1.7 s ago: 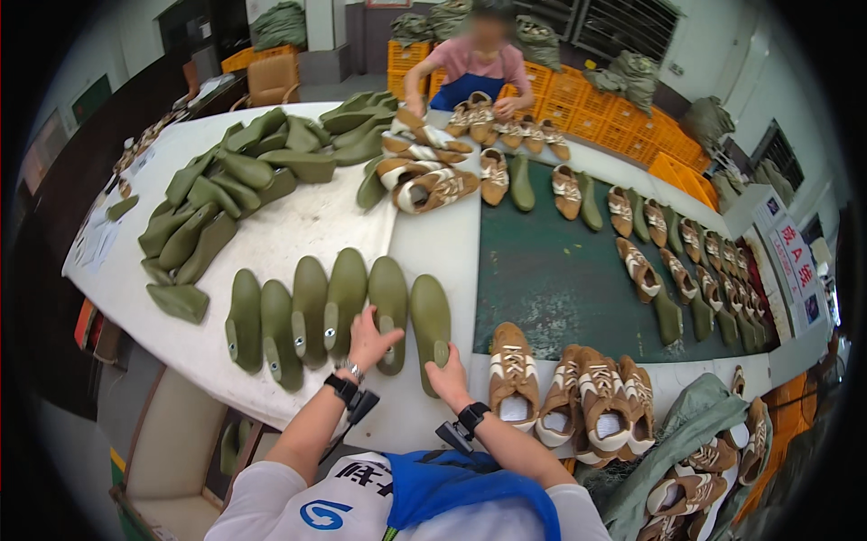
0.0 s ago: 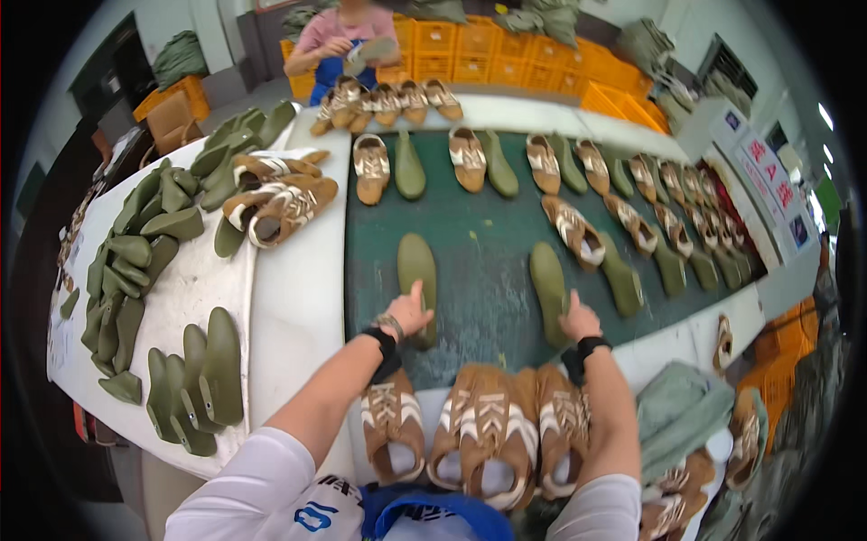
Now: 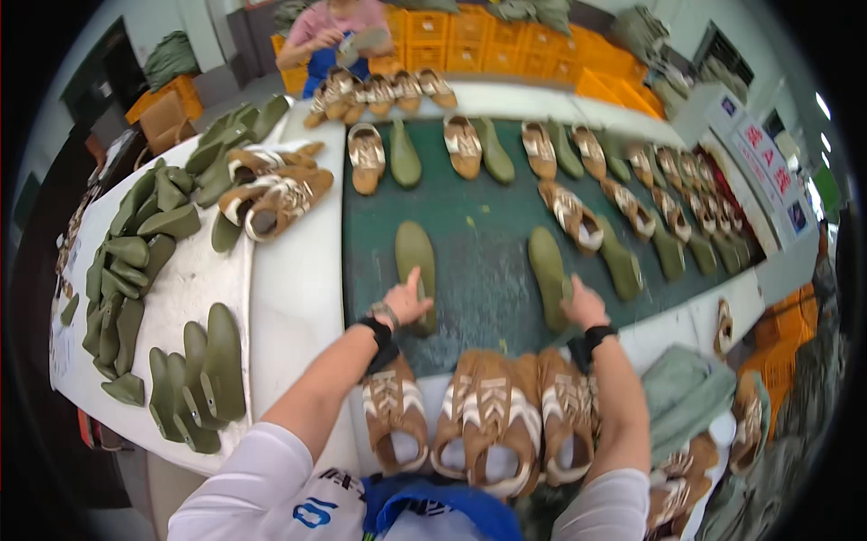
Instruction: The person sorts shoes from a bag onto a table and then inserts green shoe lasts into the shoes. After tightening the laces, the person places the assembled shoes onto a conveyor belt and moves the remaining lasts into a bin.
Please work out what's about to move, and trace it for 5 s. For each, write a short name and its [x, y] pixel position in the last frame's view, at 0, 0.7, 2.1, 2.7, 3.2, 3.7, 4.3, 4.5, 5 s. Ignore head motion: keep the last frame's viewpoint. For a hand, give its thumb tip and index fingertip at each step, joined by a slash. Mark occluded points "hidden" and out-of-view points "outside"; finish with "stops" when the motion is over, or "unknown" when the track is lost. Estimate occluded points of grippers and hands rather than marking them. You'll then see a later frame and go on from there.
green shoe last: [549, 276] [566, 285] stops
green shoe last: [416, 275] [432, 290] stops
brown and white sneaker: [500, 423] [494, 429] [466, 453] [456, 335] [498, 221] [503, 229] stops
brown and white sneaker: [394, 417] [394, 417] [394, 417] [394, 417] [391, 402] [388, 393] [388, 436] [378, 460] [379, 484]
left hand: [428, 302]/[413, 266] [465, 427]/[472, 401] [434, 466]/[470, 462] [425, 380]/[419, 335] [388, 430]/[373, 390] [358, 400]/[358, 390] [365, 417]/[377, 396] [377, 444]/[389, 424] [351, 425]/[351, 421]
right hand: [565, 304]/[576, 275] [512, 451]/[525, 418] [517, 451]/[529, 447] [480, 385]/[487, 366] [514, 266]/[517, 234] [376, 432]/[366, 403] [421, 433]/[414, 405] [412, 433]/[401, 407] [401, 456]/[396, 419]

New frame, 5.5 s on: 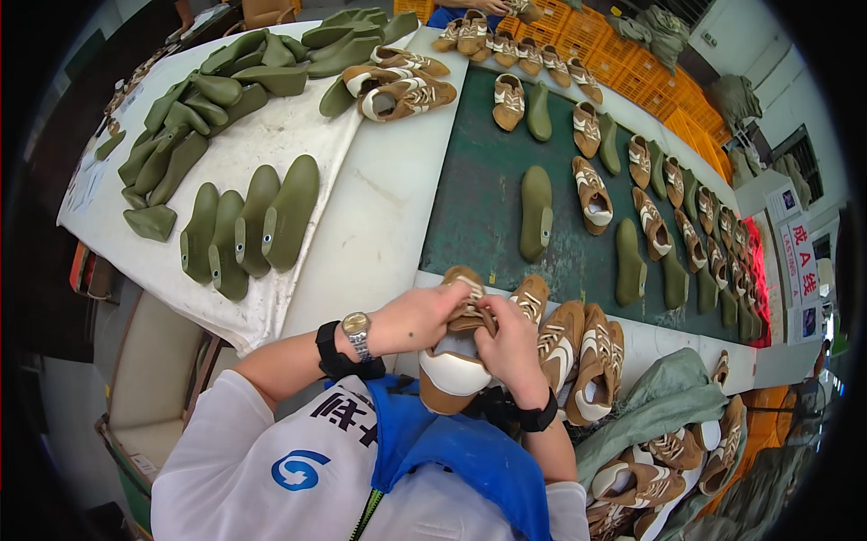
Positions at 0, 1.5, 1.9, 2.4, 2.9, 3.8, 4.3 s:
green shoe last: [290, 211] [290, 211] [290, 211] [290, 211] [290, 211] [292, 209] [372, 219]
brown and white sneaker: [458, 338] [485, 318] [458, 324] [470, 351] [472, 350] [514, 175] [525, 180]
left hand: [450, 325]/[468, 293] [437, 325]/[441, 322] [468, 299]/[472, 285] [484, 295]/[466, 307] [487, 291]/[461, 310] [284, 240]/[274, 210] [351, 245]/[352, 213]
right hand: [486, 327]/[481, 304] [528, 344]/[547, 329] [461, 341]/[488, 308] [507, 325]/[516, 304] [515, 327]/[525, 302] [510, 206]/[517, 195] [553, 267]/[555, 254]

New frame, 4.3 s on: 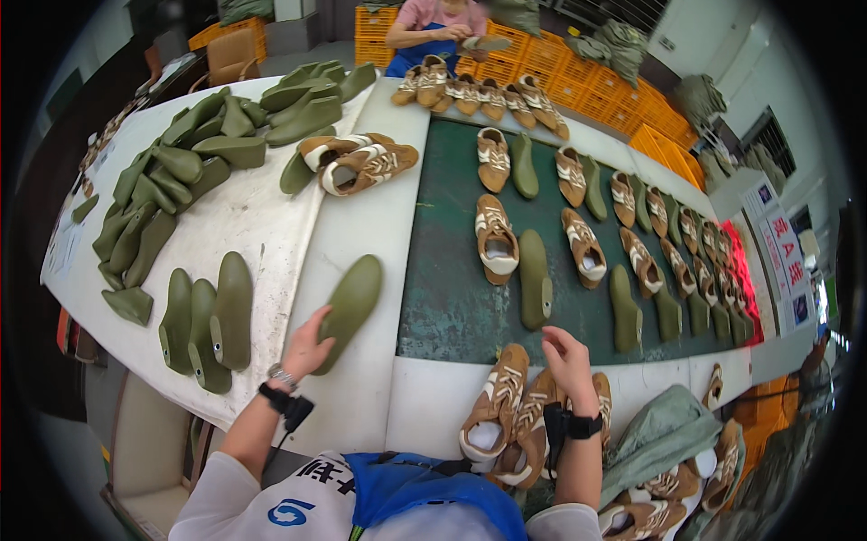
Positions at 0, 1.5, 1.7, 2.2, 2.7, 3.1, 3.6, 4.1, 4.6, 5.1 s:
green shoe last: [348, 310] [436, 289] stops
green shoe last: [232, 310] [232, 310] [232, 310] [232, 310] [232, 310] [232, 310] [232, 310] [245, 308] [372, 371] [372, 371]
green shoe last: [206, 335] [206, 335] [206, 335] [206, 335] [206, 335] [206, 335] [206, 335] [206, 335] [206, 335] [237, 331]
green shoe last: [177, 321] [177, 321] [177, 321] [177, 321] [177, 321] [177, 321] [177, 321] [177, 321] [170, 314] [210, 316]
brown and white sneaker: [648, 518] [650, 508] [653, 486] [574, 471] [534, 468] [464, 423] [406, 399] [403, 391] [406, 390] [408, 380]
left hand: [330, 340]/[327, 306] [574, 471]/[595, 458] [607, 490]/[642, 473] [540, 465]/[556, 453] [484, 455]/[526, 452] [425, 406]/[444, 400] [308, 351]/[294, 316] [249, 315]/[241, 317] [176, 328]/[156, 316] [212, 348]/[207, 336]
right hand: [544, 345]/[545, 331] [621, 533]/[646, 525] [609, 516]/[643, 501] [554, 489]/[572, 470] [530, 484]/[550, 472] [479, 466]/[501, 446] [422, 452]/[428, 437] [420, 447]/[425, 435] [415, 447]/[417, 436] [413, 441]/[416, 429]

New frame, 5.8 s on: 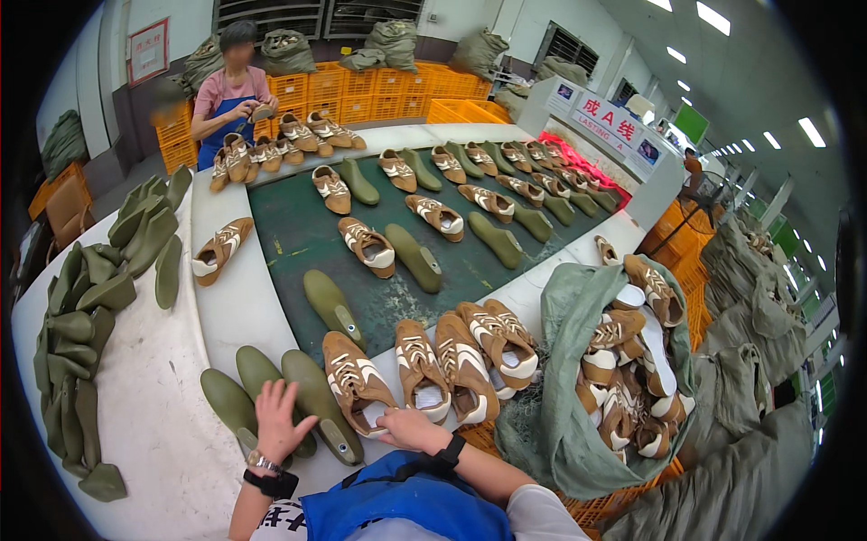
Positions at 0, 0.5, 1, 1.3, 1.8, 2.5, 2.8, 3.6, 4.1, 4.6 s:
green shoe last: [320, 403] [320, 403] [320, 403] [320, 403] [313, 406] [255, 399] stops
green shoe last: [270, 388] [263, 392] [263, 392] [263, 392] [263, 392] [264, 397] [286, 400] [312, 371] stops
green shoe last: [233, 407] [231, 416] [231, 416] [231, 416] [231, 416] [240, 419] [265, 425] [303, 395] stops
brown and white sneaker: [358, 384] [355, 385] [354, 389] [345, 366] [287, 272] [277, 264] [277, 264] [277, 264] hidden hidden
left hand: [312, 419]/[295, 387] [342, 435]/[329, 413] [338, 431]/[328, 423] [340, 423]/[331, 417] [339, 427]/[332, 424] [249, 415]/[226, 407] [286, 427]/[257, 415] [152, 483]/[140, 485] [160, 466]/[146, 470] [162, 470]/[147, 475]
right hand: [383, 438]/[383, 426] [373, 437]/[371, 418] [372, 443]/[368, 427] [375, 398]/[373, 377] [299, 293]/[292, 278] [279, 435]/[264, 403] [301, 434]/[288, 404] [318, 401]/[303, 382] [124, 457]/[107, 434] [133, 451]/[112, 434]

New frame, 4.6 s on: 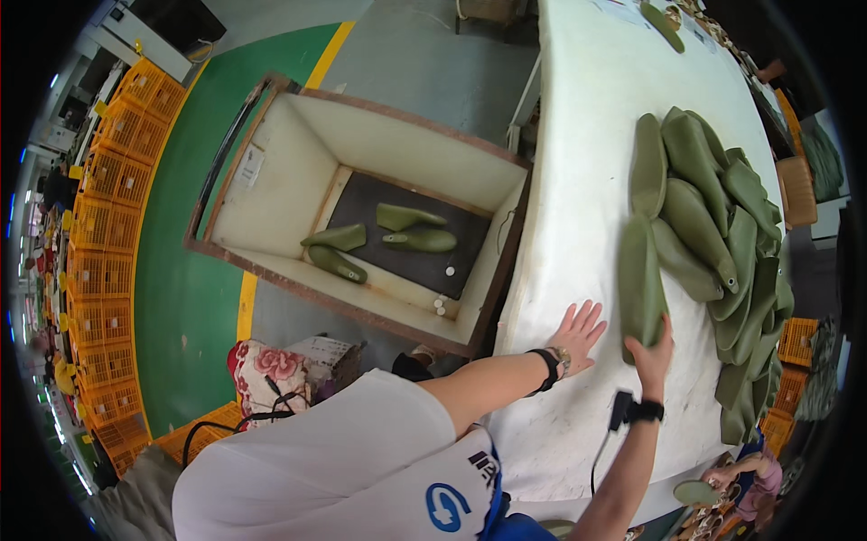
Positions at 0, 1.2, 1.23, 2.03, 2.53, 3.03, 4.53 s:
green shoe last: [639, 284] [569, 475] [572, 476] [584, 472] [599, 472] [599, 480] [599, 480]
green shoe last: [685, 262] [671, 303] [665, 320] [576, 459] stops
green shoe last: [699, 230] [699, 230] [699, 230] [680, 273] [672, 402] [691, 308] [700, 237]
green shoe last: hidden [759, 321] [759, 321] [759, 321] [759, 321] [713, 350] [710, 455]
green shoe last: hidden [761, 343] [761, 343] [761, 343] [761, 343] [761, 343] [735, 369]
green shoe last: hidden [762, 310] [762, 310] [762, 310] [762, 310] [762, 310] [704, 279]
left hand: [592, 362]/[601, 321] [663, 329]/[676, 317] [651, 349]/[666, 341] [648, 312]/[687, 295] [609, 417]/[636, 438] [674, 321]/[695, 256] [665, 326]/[682, 281]
right hand: [632, 343]/[663, 315] [532, 498]/[551, 503] [534, 498]/[553, 505] [544, 490]/[565, 499] [616, 471]/[637, 477] [672, 362]/[670, 364] [699, 376]/[694, 372]

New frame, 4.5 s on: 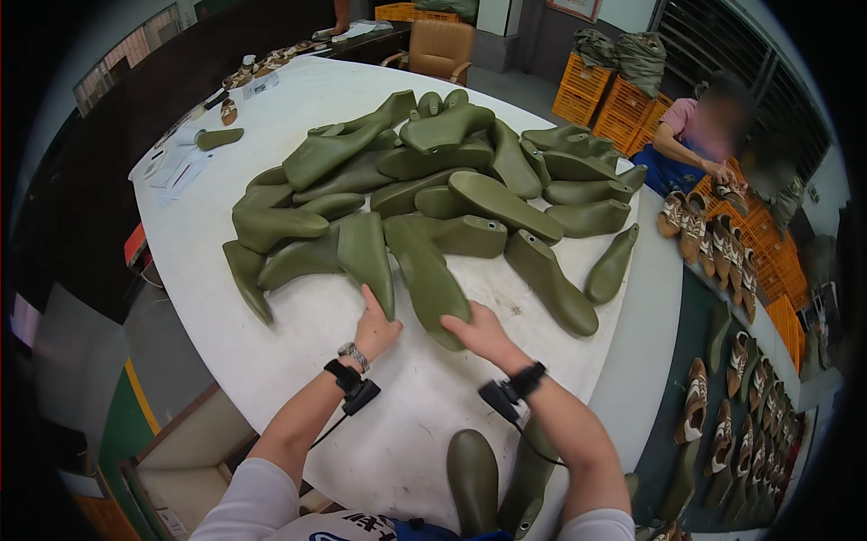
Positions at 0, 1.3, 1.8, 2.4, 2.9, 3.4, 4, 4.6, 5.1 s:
green shoe last: [301, 260] [301, 260] [301, 260] [301, 260] [301, 260] [301, 260] [326, 249] [377, 363] [396, 391]
green shoe last: [428, 280] [643, 500] outside [567, 472] [569, 482] [578, 466] stops
green shoe last: [366, 258] [444, 243] [439, 276] [430, 276] [364, 357] [437, 429] [467, 438] stops
green shoe last: [276, 226] [276, 226] [276, 226] [276, 226] [276, 226] [276, 226] [276, 226] [276, 226] [319, 281]
left hand: [396, 323]/[359, 287] [455, 255]/[462, 251] [441, 302]/[464, 275] [455, 312]/[491, 278] [326, 405]/[312, 372] [428, 477]/[421, 438] [293, 269]/[282, 254] [337, 321]/[340, 313] [347, 292]/[349, 274]
right hand: [445, 315]/[451, 310] outside/[633, 538] outside [551, 489]/[581, 459] [537, 487]/[568, 462] [518, 483]/[541, 455] [537, 487]/[560, 465] [480, 447]/[494, 407] [382, 433]/[385, 399]

